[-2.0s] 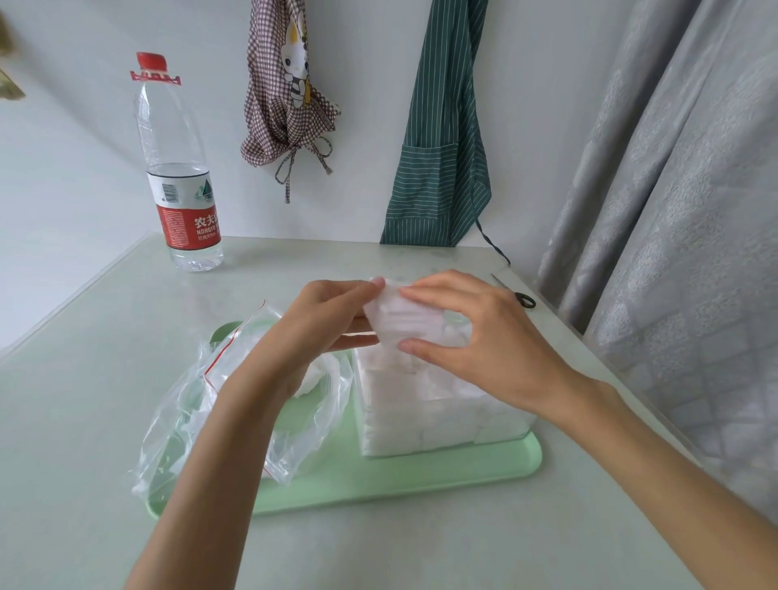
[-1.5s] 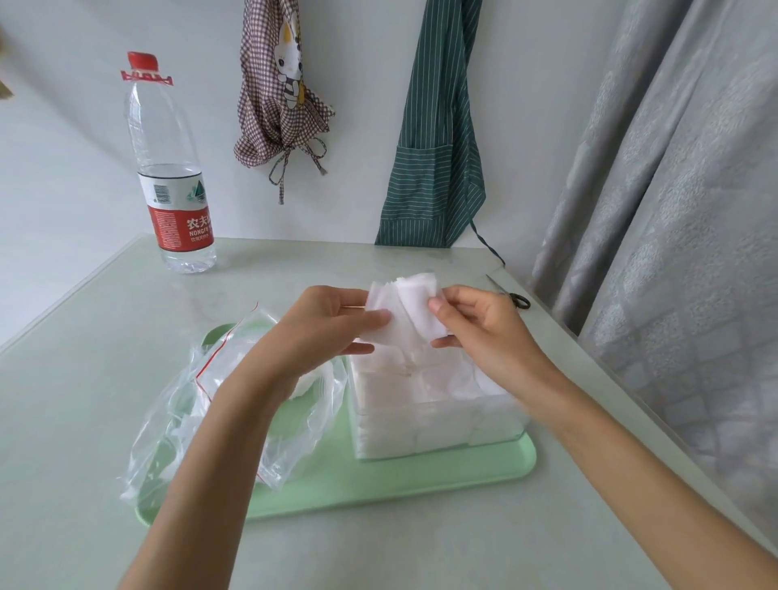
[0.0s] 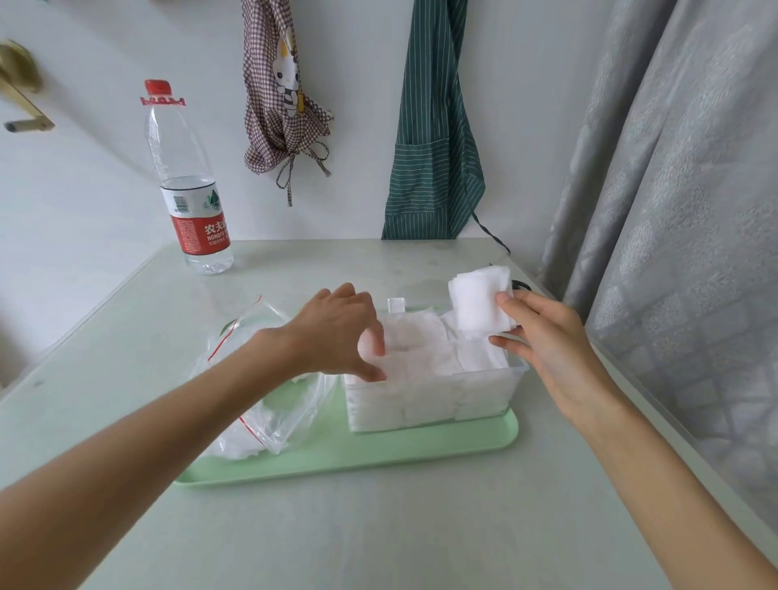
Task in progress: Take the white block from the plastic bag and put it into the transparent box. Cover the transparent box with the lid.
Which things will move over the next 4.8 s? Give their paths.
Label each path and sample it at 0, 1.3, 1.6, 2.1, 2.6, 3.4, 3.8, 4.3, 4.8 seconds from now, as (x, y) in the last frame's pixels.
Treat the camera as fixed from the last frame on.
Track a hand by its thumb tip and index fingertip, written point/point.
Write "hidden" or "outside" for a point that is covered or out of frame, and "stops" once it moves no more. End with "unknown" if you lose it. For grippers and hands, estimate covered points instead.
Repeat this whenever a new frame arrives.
white cotton pad block: (481, 300) (371, 347) (371, 348) (368, 341) (368, 341) (368, 341) hidden hidden hidden
clear lid with white handle: (413, 311) (413, 311) (413, 311) (413, 311) (409, 311) (434, 280) (433, 335) stops
left hand: (395, 373)/(389, 341) (362, 356)/(370, 342) (382, 365)/(368, 345) (329, 265)/(333, 255) (336, 318)/(332, 329) (382, 299)/(374, 261) (380, 398)/(382, 347) (407, 412)/(427, 343) (449, 388)/(428, 353)
right hand: (498, 293)/(488, 307) (382, 358)/(372, 351) (384, 371)/(380, 353) (465, 258)/(461, 259) (456, 321)/(460, 319) (483, 304)/(474, 269) (498, 383)/(481, 337) (480, 400)/(472, 338) (481, 399)/(471, 337)

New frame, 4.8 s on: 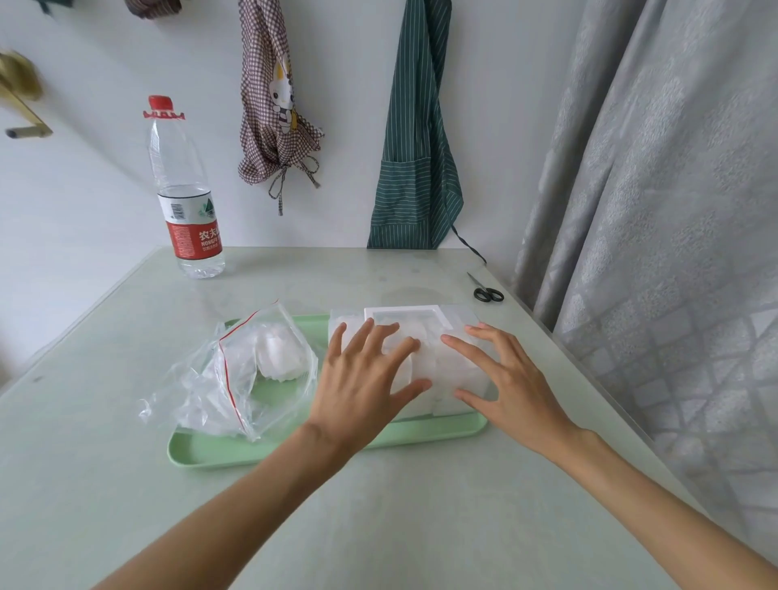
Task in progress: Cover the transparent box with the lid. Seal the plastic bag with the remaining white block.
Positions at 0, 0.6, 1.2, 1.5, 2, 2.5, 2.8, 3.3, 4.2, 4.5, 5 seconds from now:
transparent plastic box: (411, 378) (400, 335) (399, 328) stops
clear lid with white handle: (411, 335) (400, 298) stops
clear zip bag with white pads: (237, 377) (237, 377) (237, 377) (241, 378) (240, 367) (218, 403) (226, 407) (219, 410) (197, 438) (200, 443) (188, 449)
left hand: (427, 379)/(409, 350) (414, 327)/(389, 289) (167, 329)/(181, 327) (199, 407)/(217, 367) (182, 301)/(185, 290) (180, 398)/(183, 406) (161, 456)/(158, 447) (154, 465)/(132, 465) (177, 482)/(185, 495) (174, 488)/(183, 513) (186, 489)/(196, 496)
right hand: (456, 391)/(447, 335) (436, 345)/(428, 295) (345, 326)/(346, 338) (293, 315)/(257, 295) (351, 364)/(335, 349) (340, 432)/(329, 403) (363, 458)/(337, 455) (294, 408)/(297, 427) (188, 491)/(192, 494) (196, 495)/(199, 498) (194, 488)/(194, 494)

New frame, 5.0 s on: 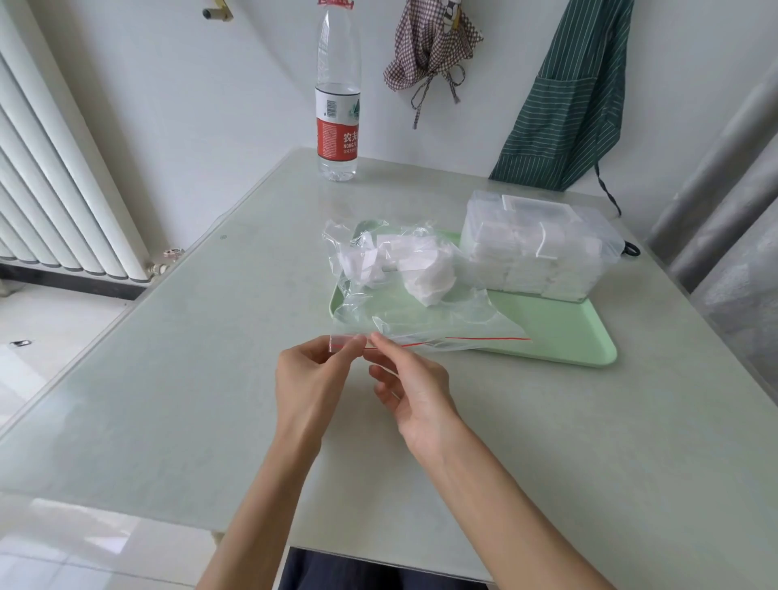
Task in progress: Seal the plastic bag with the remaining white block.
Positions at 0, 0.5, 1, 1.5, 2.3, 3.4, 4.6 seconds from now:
clear zip bag with white pads: (412, 288) (411, 288) (415, 290) (415, 294) (424, 291) (418, 297) (393, 317)
left hand: (362, 335)/(370, 343) (359, 333)/(368, 342) (378, 334)/(380, 342) (377, 335)/(376, 346) (393, 339)/(396, 342) (385, 342)/(397, 348) (395, 343)/(391, 256)
right hand: (368, 337)/(367, 342) (391, 341)/(384, 345) (387, 337)/(378, 348) (410, 348)/(392, 351) (427, 348)/(420, 350) (463, 350)/(454, 371) (414, 326)/(412, 238)

